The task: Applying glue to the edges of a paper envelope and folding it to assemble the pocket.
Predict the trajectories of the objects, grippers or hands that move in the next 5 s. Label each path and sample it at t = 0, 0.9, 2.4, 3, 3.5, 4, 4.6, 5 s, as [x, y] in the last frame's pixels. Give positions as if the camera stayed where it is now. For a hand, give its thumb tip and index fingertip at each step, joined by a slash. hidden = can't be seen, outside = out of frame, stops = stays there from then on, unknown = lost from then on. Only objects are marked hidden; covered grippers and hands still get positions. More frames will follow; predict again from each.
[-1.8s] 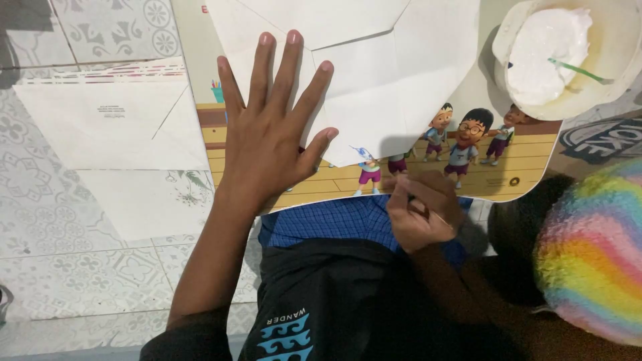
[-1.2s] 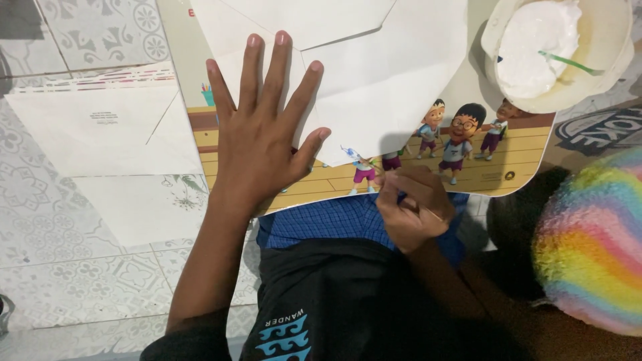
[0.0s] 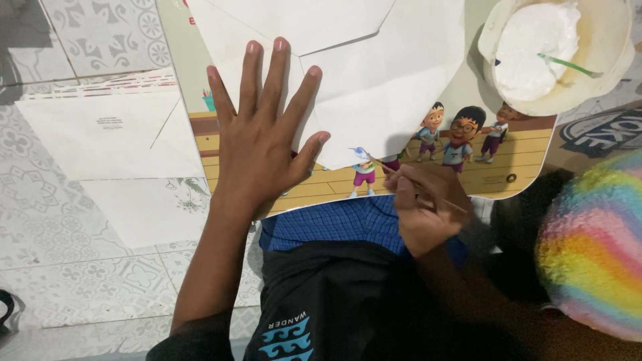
thin wooden glue brush with blue tip: [409, 180] [415, 174] [403, 193] [419, 187] [425, 185] [428, 189] [416, 198] [406, 196]
right hand: [399, 172]/[407, 167] [409, 172]/[415, 165] [387, 185]/[393, 181] [417, 169]/[425, 170] [427, 169]/[432, 171] [416, 175]/[417, 188] [409, 186]/[408, 189] [399, 186]/[401, 188]

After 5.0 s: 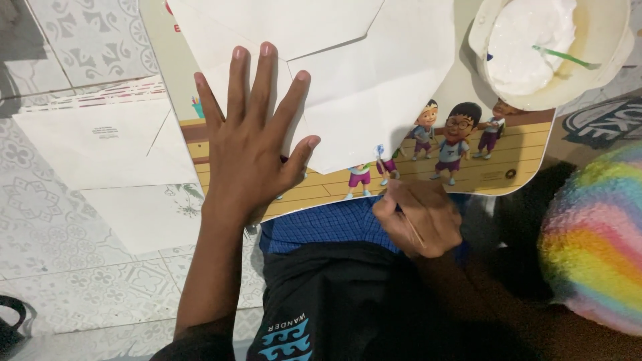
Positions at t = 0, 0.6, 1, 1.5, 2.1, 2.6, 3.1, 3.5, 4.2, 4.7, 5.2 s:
thin wooden glue brush with blue tip: [399, 197] [391, 202] [401, 202] [385, 206] [389, 208] [384, 190] [390, 188] [378, 190] [385, 193] [411, 189] [580, 96]
right hand: [392, 187]/[394, 189] [380, 191]/[384, 190] [386, 196]/[389, 194] [373, 205]/[377, 205] [370, 205]/[377, 200] [370, 183]/[373, 180] [382, 181]/[385, 175] [365, 182]/[373, 178] [373, 180]/[379, 178] [418, 203]/[406, 180] [582, 101]/[577, 84]

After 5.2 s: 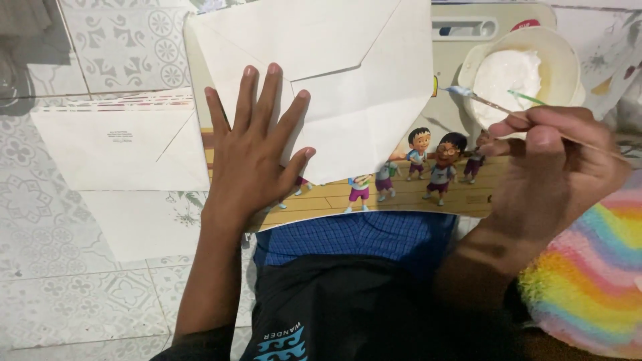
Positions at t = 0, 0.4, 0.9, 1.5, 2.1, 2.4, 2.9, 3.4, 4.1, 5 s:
thin wooden glue brush with blue tip: [537, 124] [614, 98] [565, 103] [576, 107] [594, 104] [598, 103] [459, 146] [446, 145] [442, 150] [448, 156]
left hand: [314, 148]/[306, 91] [319, 145]/[303, 88] [319, 144]/[300, 89] [300, 130]/[284, 80] [298, 128]/[286, 82] [298, 129]/[284, 81] stops
right hand: [537, 127]/[534, 115] [589, 94]/[606, 86] [540, 94]/[549, 80] [554, 95]/[559, 88] [594, 95]/[599, 87] [602, 94]/[614, 92] [428, 153]/[439, 143] [419, 151]/[423, 143] [414, 152]/[424, 144] [420, 153]/[428, 146]

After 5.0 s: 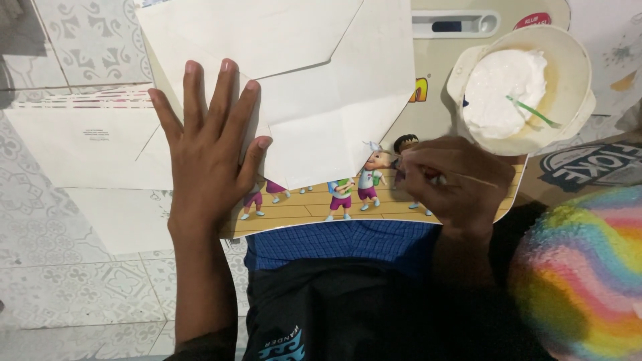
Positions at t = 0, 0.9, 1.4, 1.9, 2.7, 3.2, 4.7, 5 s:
thin wooden glue brush with blue tip: [432, 165] [420, 156] [420, 156] [409, 169] [439, 158] [433, 160] [414, 171] [424, 157]
right hand: [403, 160]/[410, 155] [396, 150]/[403, 149] [399, 151]/[406, 145] [388, 160]/[389, 170] [417, 144]/[420, 144] [415, 145]/[418, 151] [388, 160]/[392, 171] [409, 143]/[411, 147]

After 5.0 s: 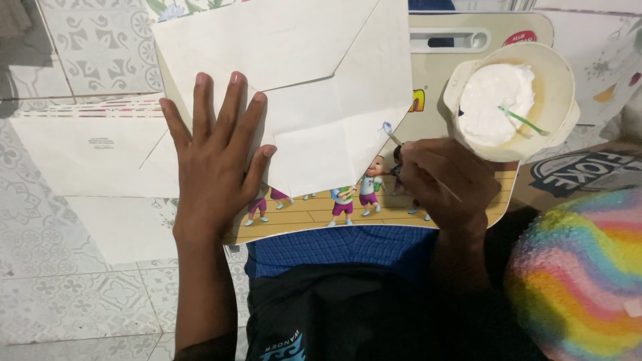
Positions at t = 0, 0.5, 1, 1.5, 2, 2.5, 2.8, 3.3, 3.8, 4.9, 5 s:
thin wooden glue brush with blue tip: [422, 163] [433, 166] [433, 169] [418, 169] [419, 167] [423, 168] [423, 178] [405, 184] [407, 183] [433, 168] [428, 169]
right hand: [407, 150]/[410, 154] [419, 150]/[418, 160] [420, 151]/[419, 157] [401, 157]/[403, 158] [404, 156]/[404, 157] [405, 161]/[408, 158] [395, 173]/[403, 172] [386, 179]/[387, 185] [384, 182]/[390, 190] [403, 166]/[410, 163] [400, 169]/[406, 165]

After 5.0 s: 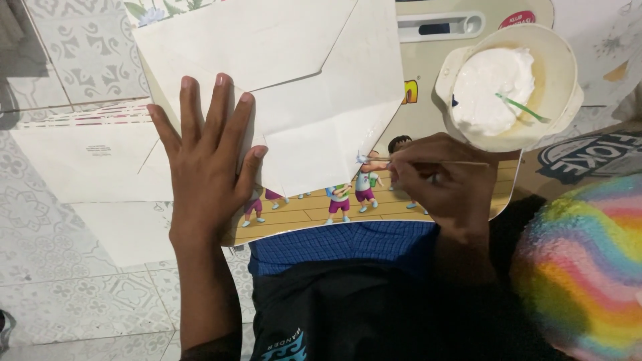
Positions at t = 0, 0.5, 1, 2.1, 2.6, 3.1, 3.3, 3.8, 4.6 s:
thin wooden glue brush with blue tip: [423, 161] [424, 159] [420, 149] [423, 154] [532, 156] [523, 137] [545, 139] [575, 119] [332, 172]
white paper envelope with open flap: [278, 88] [278, 88] [278, 88] [278, 88] [278, 88] [301, 92] [304, 95] [315, 99] [323, 102]
left hand: [266, 141]/[251, 93] [266, 140]/[250, 92] [267, 141]/[250, 93] [266, 141]/[252, 93] [267, 141]/[254, 92] [267, 139]/[269, 93] [269, 139]/[269, 95] [258, 136]/[249, 92] [243, 132]/[238, 88]
right hand: [395, 162]/[401, 158] [396, 160]/[400, 156] [396, 142]/[406, 139] [402, 142]/[409, 142] [515, 128]/[524, 141] [502, 122]/[507, 117] [518, 118]/[530, 118] [596, 135]/[601, 118] [309, 184]/[308, 176]

